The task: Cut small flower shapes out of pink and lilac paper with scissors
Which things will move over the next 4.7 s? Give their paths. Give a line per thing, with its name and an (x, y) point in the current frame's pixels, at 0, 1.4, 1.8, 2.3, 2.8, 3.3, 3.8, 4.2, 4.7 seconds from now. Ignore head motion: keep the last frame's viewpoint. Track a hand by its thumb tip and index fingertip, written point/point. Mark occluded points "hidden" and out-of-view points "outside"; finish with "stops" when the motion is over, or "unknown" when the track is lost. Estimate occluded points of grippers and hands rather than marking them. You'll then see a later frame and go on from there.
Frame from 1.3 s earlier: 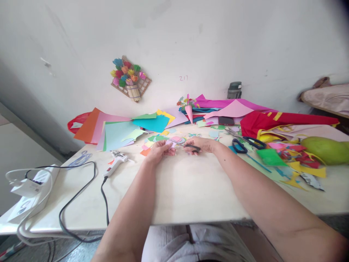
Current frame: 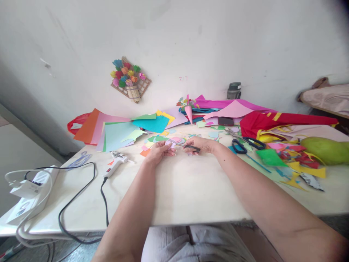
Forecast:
right hand: (184, 153)/(186, 153) (181, 151)/(185, 151) (182, 151)/(186, 152) (179, 151)/(184, 152) stops

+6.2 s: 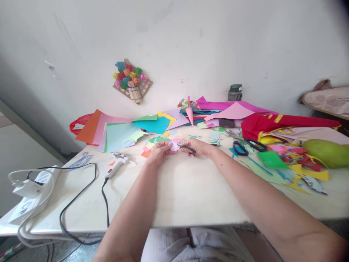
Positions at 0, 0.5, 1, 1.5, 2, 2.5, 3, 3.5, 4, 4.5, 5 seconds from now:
black-handled scissors: (184, 147) (188, 140) (186, 142) (185, 142) (186, 146) (186, 141) (183, 141) (185, 143) (183, 146) stops
small lilac paper flower: (174, 146) (176, 149) (178, 151) (174, 146) (174, 145) (177, 148) (177, 143) (171, 140) (168, 139) stops
left hand: (173, 144)/(171, 146) (176, 147)/(174, 146) (179, 149)/(177, 148) (174, 143)/(171, 145) (174, 143)/(171, 146) (178, 147)/(175, 149) (179, 148)/(175, 149) (172, 141)/(167, 144) (169, 140)/(164, 143) stops
right hand: (177, 153)/(181, 153) (182, 148)/(183, 143) (181, 147)/(180, 141) (179, 148)/(179, 142) (181, 152)/(183, 150) (181, 147)/(180, 141) (180, 145)/(179, 139) (177, 148)/(183, 146) (177, 151)/(185, 151) stops

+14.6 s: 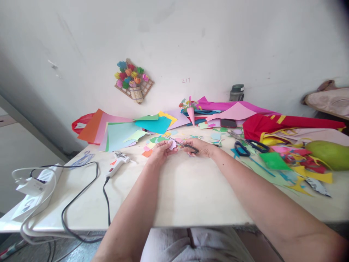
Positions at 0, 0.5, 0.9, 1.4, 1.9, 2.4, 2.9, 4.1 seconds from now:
left hand: (174, 141)/(172, 144) (173, 141)/(171, 144) (173, 141)/(171, 145) (174, 141)/(171, 145) (174, 142)/(170, 145) (178, 147)/(174, 147) (180, 148)/(176, 149) (177, 144)/(174, 145)
right hand: (182, 149)/(183, 150) (180, 150)/(182, 150) (178, 151)/(181, 150) (176, 150)/(179, 150) (176, 149)/(181, 148) (179, 146)/(183, 140) (182, 146)/(181, 139) (179, 149)/(180, 142)

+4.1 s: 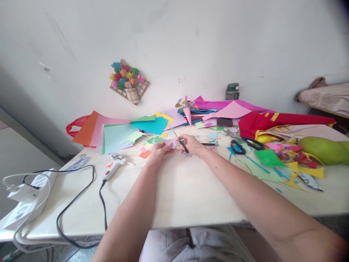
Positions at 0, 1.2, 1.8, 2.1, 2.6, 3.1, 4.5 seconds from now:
small lilac paper flower: (171, 146) (175, 142) (170, 140) (168, 140) stops
right hand: (176, 149)/(177, 142) (179, 144)/(178, 136) (174, 148)/(181, 146) (175, 149)/(182, 151) stops

